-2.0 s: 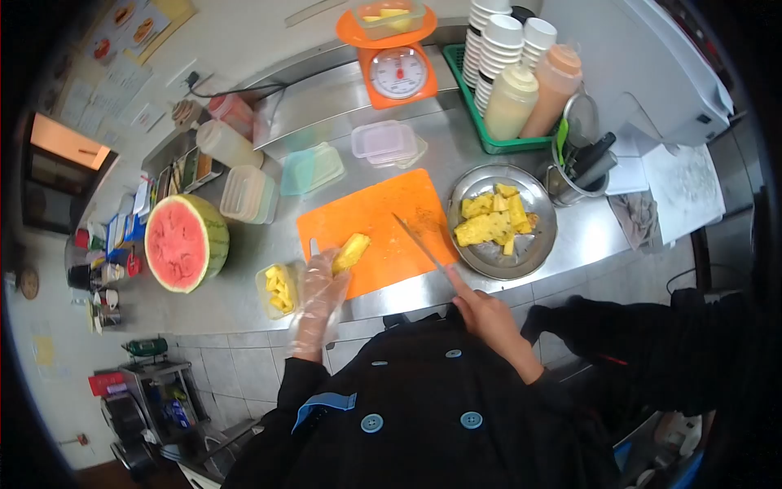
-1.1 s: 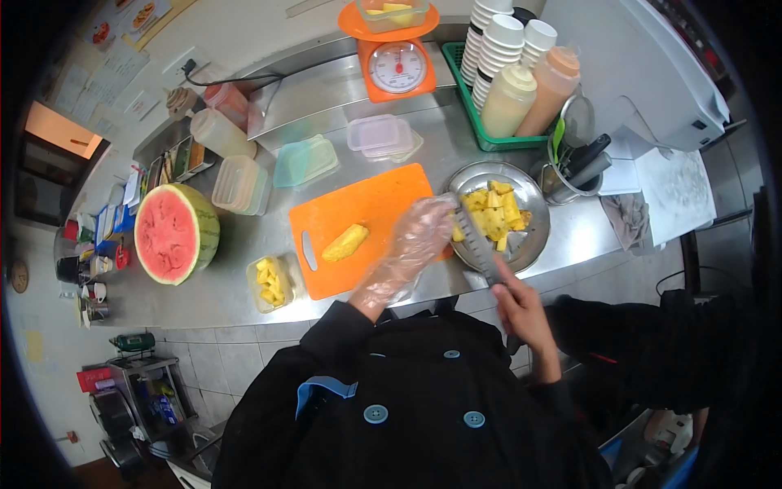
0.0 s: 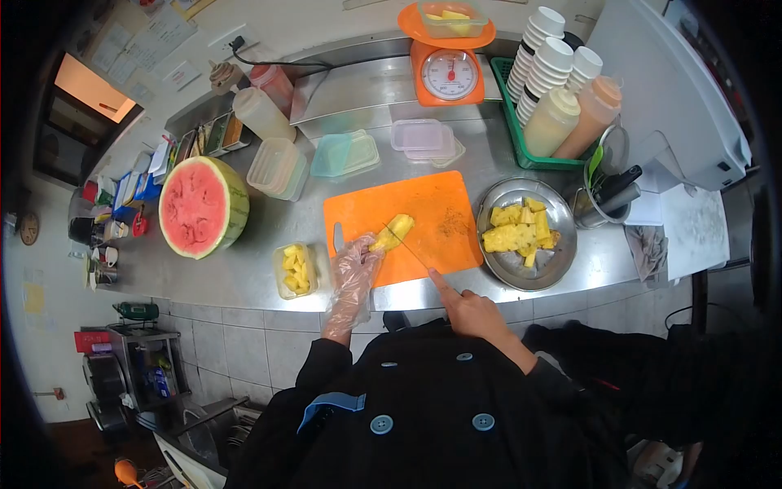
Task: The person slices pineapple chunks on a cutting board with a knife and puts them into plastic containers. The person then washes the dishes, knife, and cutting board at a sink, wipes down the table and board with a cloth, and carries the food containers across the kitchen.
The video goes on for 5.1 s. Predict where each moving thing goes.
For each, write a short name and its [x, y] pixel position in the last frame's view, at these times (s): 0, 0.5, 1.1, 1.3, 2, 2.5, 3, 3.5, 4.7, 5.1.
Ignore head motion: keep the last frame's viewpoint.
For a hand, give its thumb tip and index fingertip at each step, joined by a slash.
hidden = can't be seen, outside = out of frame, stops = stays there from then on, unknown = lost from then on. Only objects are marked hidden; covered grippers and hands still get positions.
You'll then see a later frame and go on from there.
kitchen knife: [415, 256] [409, 258] [407, 254] [405, 259] [402, 264] [458, 251] [486, 237] [498, 230] [439, 243] [435, 244]
peeled pineapple piece: [393, 232] [397, 230] [396, 230] [395, 231] [397, 228] [408, 223] [420, 221] [420, 221] [409, 220] [410, 220]
left hand: [379, 253]/[374, 241] [381, 254]/[374, 243] [370, 251]/[369, 244] [366, 254]/[368, 245] [369, 251]/[369, 244] [398, 238]/[385, 229] [454, 2]/outside outside [398, 230]/[396, 223] [397, 227]/[394, 220]
right hand: [452, 305]/[436, 269] [447, 308]/[433, 273] [441, 300]/[428, 266] [443, 307]/[427, 273] [428, 301]/[417, 270] [473, 299]/[480, 263] [497, 294]/[508, 260] [508, 289]/[518, 254] [464, 285]/[456, 252] [462, 288]/[457, 254]

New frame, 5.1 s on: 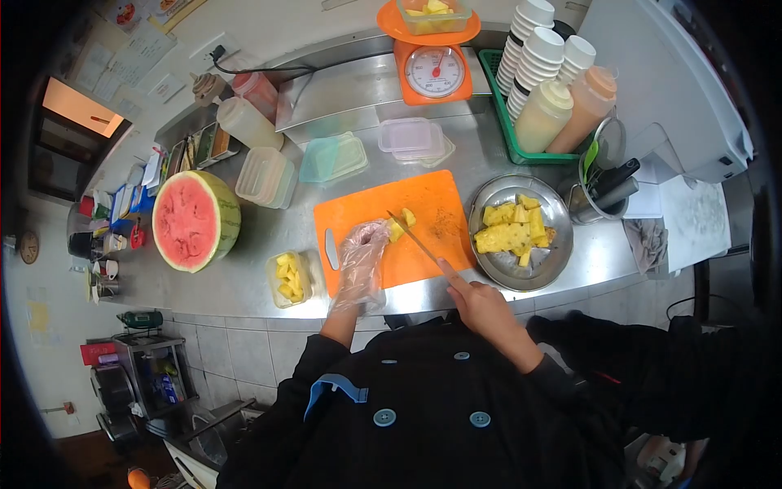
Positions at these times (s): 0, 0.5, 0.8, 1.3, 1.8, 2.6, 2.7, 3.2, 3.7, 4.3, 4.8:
kitchen knife: [424, 249] [429, 258] [413, 258] [417, 266] [436, 247] [474, 197] [472, 205] [464, 215] [433, 238] [407, 244] [416, 243]
peeled pineapple piece: [398, 225] [400, 220] [388, 242] [392, 243] [403, 222] [390, 95] [402, 1] [443, 6] hidden hidden hidden
greenish plastic container of pineapple: [433, 12] [433, 12] [433, 12] [433, 12] [433, 12] [433, 12] [433, 12] [433, 12] [435, 12] [386, 160] [348, 237]
left hand: [386, 233]/[383, 226] [399, 217]/[393, 216] [375, 240]/[378, 240] [381, 251]/[382, 247] [417, 239]/[400, 197] [388, 69]/[395, 71] [430, 5]/[420, 1] outside [407, 25]/[398, 21] [348, 163]/[341, 176] [307, 232]/[306, 231]
right hand: [454, 294]/[447, 260] [448, 290]/[442, 258] [446, 306]/[437, 271] [452, 309]/[438, 279] [459, 291]/[455, 257] [490, 264]/[500, 221] [490, 269]/[497, 228] [485, 276]/[490, 236] [462, 288]/[455, 253] [447, 284]/[435, 262] [446, 291]/[443, 264]

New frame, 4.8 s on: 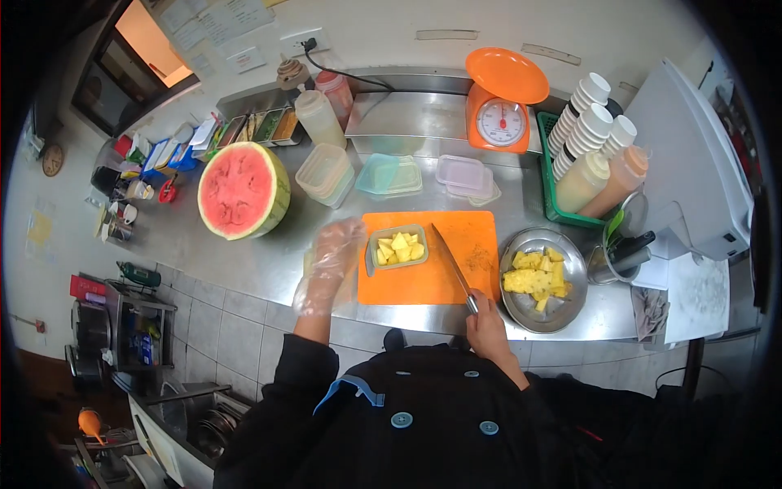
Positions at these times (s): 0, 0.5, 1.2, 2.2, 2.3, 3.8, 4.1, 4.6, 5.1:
kitchen knife: [456, 268] [464, 276] [458, 272] [468, 272] [468, 273] [464, 268] [456, 258] [435, 224] [435, 224]
left hand: [363, 232]/[360, 232] [387, 252]/[385, 243] [379, 237]/[374, 229] [405, 274]/[389, 256] [406, 273]/[394, 254] [382, 215]/[369, 210] [378, 257]/[367, 253] [368, 254]/[367, 264] [379, 262]/[375, 273]
right hand: [472, 315]/[475, 291] [479, 323]/[485, 305] [480, 318]/[483, 300] [487, 317]/[491, 300] [487, 317]/[491, 300] [481, 319]/[481, 293] [470, 304]/[468, 279] [409, 184]/[422, 189] [373, 190]/[371, 170]

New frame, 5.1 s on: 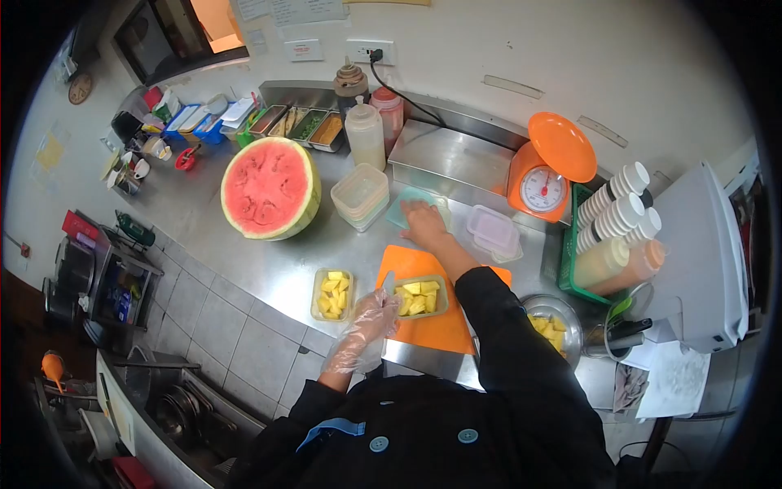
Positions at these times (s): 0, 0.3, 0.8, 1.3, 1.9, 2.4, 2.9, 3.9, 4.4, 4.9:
yellowish plastic container of pineapple: [332, 295] [332, 295] [332, 295] [332, 295] [332, 295] [332, 295] [328, 294] [362, 281] [424, 288] [424, 288]
teal plastic lid: [408, 207] [419, 229] [428, 301] [415, 298] [415, 295] [423, 290] [423, 290] [423, 290] hidden hidden
pale yellow plastic lid: [437, 209] [437, 209] [437, 209] [437, 209] [437, 209] [418, 219] [331, 289] [363, 275] [424, 286] [424, 286]
left hand: [399, 300]/[392, 310] [389, 297]/[389, 302] [399, 295]/[395, 291] [410, 310]/[398, 290] [400, 282]/[392, 288] [330, 318]/[319, 316] [316, 294]/[316, 290] [334, 292]/[335, 292] [402, 306]/[393, 308] [370, 285]/[367, 285]
right hand: [406, 225]/[409, 204] [438, 241]/[431, 232] [448, 296]/[451, 286] [437, 281]/[438, 278] [439, 274]/[448, 275] [421, 244]/[422, 201] [353, 304]/[319, 272] [389, 270]/[393, 262] [489, 241]/[498, 229] [488, 259]/[512, 225]

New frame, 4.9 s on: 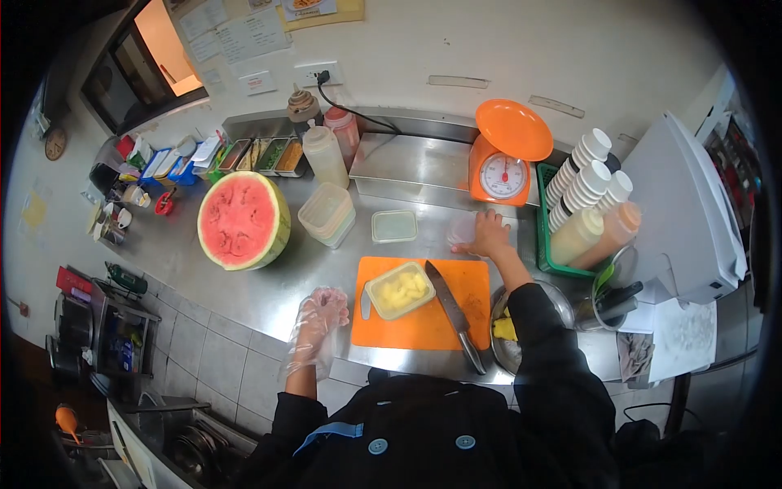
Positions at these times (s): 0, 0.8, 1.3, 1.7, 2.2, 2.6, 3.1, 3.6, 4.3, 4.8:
pale green plastic lid: [395, 226] [395, 226] [381, 207] [304, 191] [316, 207] [316, 207] [316, 207] hidden hidden hidden
stack of pink plastic lids: [467, 232] [419, 222] [386, 197] [310, 184] [319, 201] [319, 201] [319, 201] [319, 201] hidden hidden
round steel plate: [519, 330] [519, 330] [519, 330] [519, 330] [519, 330] [532, 328] [511, 333] [180, 311] [92, 324] [107, 400]
left hand: [344, 297]/[342, 297] [324, 287]/[323, 289] [302, 288]/[301, 289] [308, 275]/[307, 275] [337, 285]/[334, 281] [362, 276]/[369, 280] [289, 348]/[286, 346] [263, 467]/[265, 466] [196, 435]/[199, 437] [182, 425]/[185, 426]
right hand: [460, 254]/[479, 216] [423, 245]/[433, 205] [380, 216]/[396, 182] [290, 206]/[322, 159] [472, 288]/[493, 267] [535, 373]/[541, 369] [557, 368]/[562, 349] [206, 344]/[205, 322] [92, 316]/[95, 317] [108, 389]/[103, 391]

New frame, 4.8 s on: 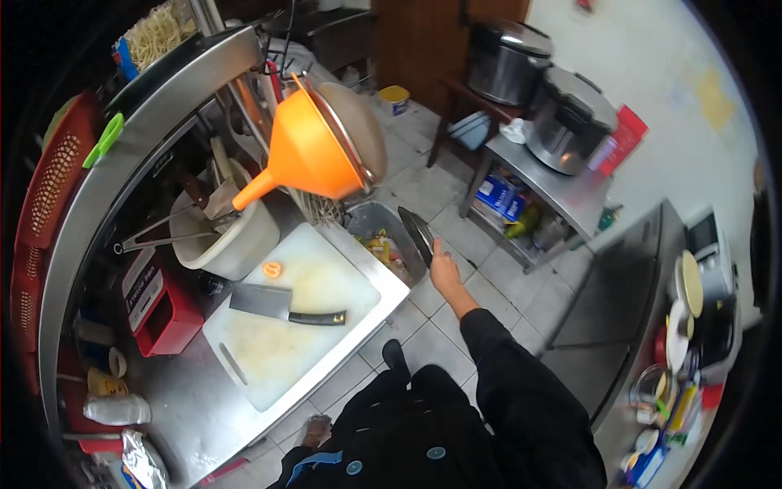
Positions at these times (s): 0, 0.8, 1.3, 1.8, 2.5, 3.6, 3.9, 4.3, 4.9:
round steel plate: [418, 236] [406, 267] [425, 249] [464, 164] [416, 74] [373, 46] [367, 45] [347, 62] [386, 33]
left hand: [332, 422]/[330, 423] [403, 448]/[404, 448] [399, 432]/[396, 431] [426, 182]/[435, 182] [389, 75]/[380, 76] [380, 54]/[373, 53] [360, 64]/[344, 63] [330, 106]/[325, 108] [345, 118]/[340, 122]
right hand: [437, 262]/[438, 238] [416, 257]/[413, 247] [444, 255]/[443, 258] [486, 173]/[478, 184] [418, 81]/[416, 84] [372, 50]/[374, 50] [372, 50]/[370, 52] [360, 57]/[357, 63] [388, 33]/[384, 36]

